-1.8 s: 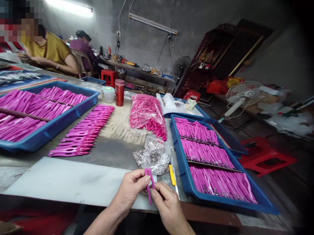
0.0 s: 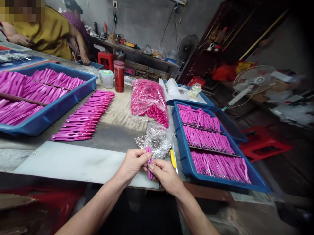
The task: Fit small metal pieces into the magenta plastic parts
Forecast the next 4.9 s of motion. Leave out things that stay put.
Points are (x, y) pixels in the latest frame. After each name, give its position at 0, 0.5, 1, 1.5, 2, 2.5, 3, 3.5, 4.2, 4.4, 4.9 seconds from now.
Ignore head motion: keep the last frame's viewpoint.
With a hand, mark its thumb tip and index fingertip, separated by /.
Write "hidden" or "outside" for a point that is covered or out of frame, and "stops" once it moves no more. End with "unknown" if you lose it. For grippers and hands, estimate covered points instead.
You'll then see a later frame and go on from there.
magenta plastic handle half: (149, 159) (148, 157) (150, 141) (148, 144) (150, 146) (146, 140) (146, 148) (145, 168) (151, 156) (149, 154) (146, 150)
left hand: (156, 155)/(151, 162) (155, 152)/(150, 160) (151, 145)/(148, 153) (149, 147)/(146, 155) (150, 148)/(146, 156) (149, 143)/(146, 150) (151, 142)/(147, 148) (151, 161)/(144, 171) (152, 158)/(155, 158) (148, 155)/(150, 156) (144, 152)/(147, 150)
right hand: (148, 164)/(147, 173) (147, 161)/(146, 170) (147, 152)/(146, 159) (145, 152)/(144, 158) (145, 153)/(144, 159) (145, 150)/(143, 158) (145, 151)/(145, 159) (151, 157)/(152, 163) (154, 151)/(156, 161) (152, 150)/(154, 160) (157, 117)/(155, 119)

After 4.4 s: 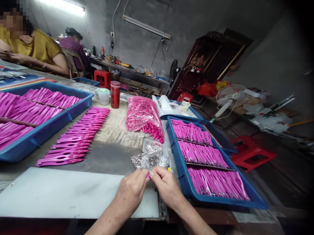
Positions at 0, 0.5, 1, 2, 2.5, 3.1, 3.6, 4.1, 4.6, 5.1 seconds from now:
magenta plastic handle half: (148, 176) (145, 171) (145, 171) (149, 183) (152, 190) (152, 193) (150, 194) (150, 196) stops
glossy magenta plastic tip: hidden hidden hidden (159, 175) (160, 186) (161, 190) (161, 190) (159, 192) stops
left hand: (147, 177)/(149, 177) (142, 173)/(145, 170) (142, 173)/(145, 171) (147, 186)/(150, 182) (150, 195)/(152, 191) (151, 198)/(152, 193) (148, 199)/(150, 193) (148, 201)/(150, 196) (148, 203)/(149, 202) (147, 203)/(148, 201)
right hand: (151, 170)/(154, 182) (153, 133)/(151, 135) (150, 130)/(149, 130) (161, 162)/(163, 172) (163, 174)/(164, 184) (164, 178)/(164, 187) (165, 184)/(163, 185) (164, 189)/(162, 185) stops

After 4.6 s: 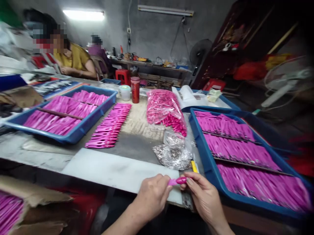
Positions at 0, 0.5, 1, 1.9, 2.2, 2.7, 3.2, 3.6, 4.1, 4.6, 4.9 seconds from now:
glossy magenta plastic tip: (182, 180) (180, 179) (179, 179) (176, 181) (176, 184) (176, 186) (175, 186) (175, 185) (175, 182) (171, 176) (171, 176)
left hand: (169, 186)/(170, 187) (168, 186)/(169, 185) (168, 184)/(170, 183) (169, 186)/(170, 184) (171, 189)/(173, 182) (171, 189)/(171, 188) (171, 189)/(170, 189) (172, 188)/(172, 187) (169, 184)/(168, 184) (165, 178)/(165, 178) (165, 178)/(165, 177)
right hand: (186, 179)/(184, 175) (185, 178)/(183, 173) (185, 177)/(182, 173) (179, 184)/(177, 179) (177, 186)/(173, 182) (176, 189)/(172, 185) (176, 189)/(171, 185) (175, 188)/(171, 184) (176, 184)/(172, 177) (183, 169)/(179, 166) (178, 152)/(173, 153)

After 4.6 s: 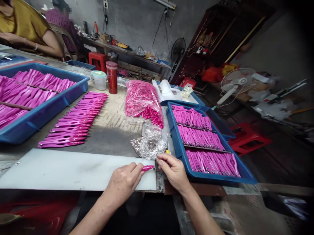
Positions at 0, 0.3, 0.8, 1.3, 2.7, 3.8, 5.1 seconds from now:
right hand: (159, 160)/(155, 158) (155, 145)/(151, 146) (151, 144)/(150, 147) (152, 144)/(151, 147) (155, 166)/(156, 173) (154, 168)/(158, 176) (150, 167)/(152, 173)

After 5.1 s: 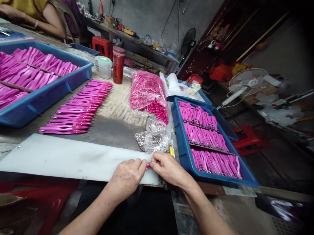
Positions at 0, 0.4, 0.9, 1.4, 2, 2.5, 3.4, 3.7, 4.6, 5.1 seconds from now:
right hand: (153, 162)/(155, 168) (152, 161)/(156, 165) (156, 140)/(154, 143) stops

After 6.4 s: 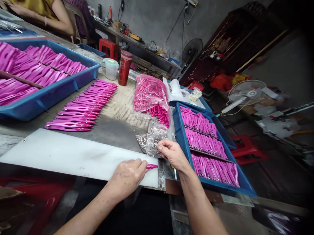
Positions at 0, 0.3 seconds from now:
right hand: (158, 146)/(159, 150) (155, 154)/(157, 159)

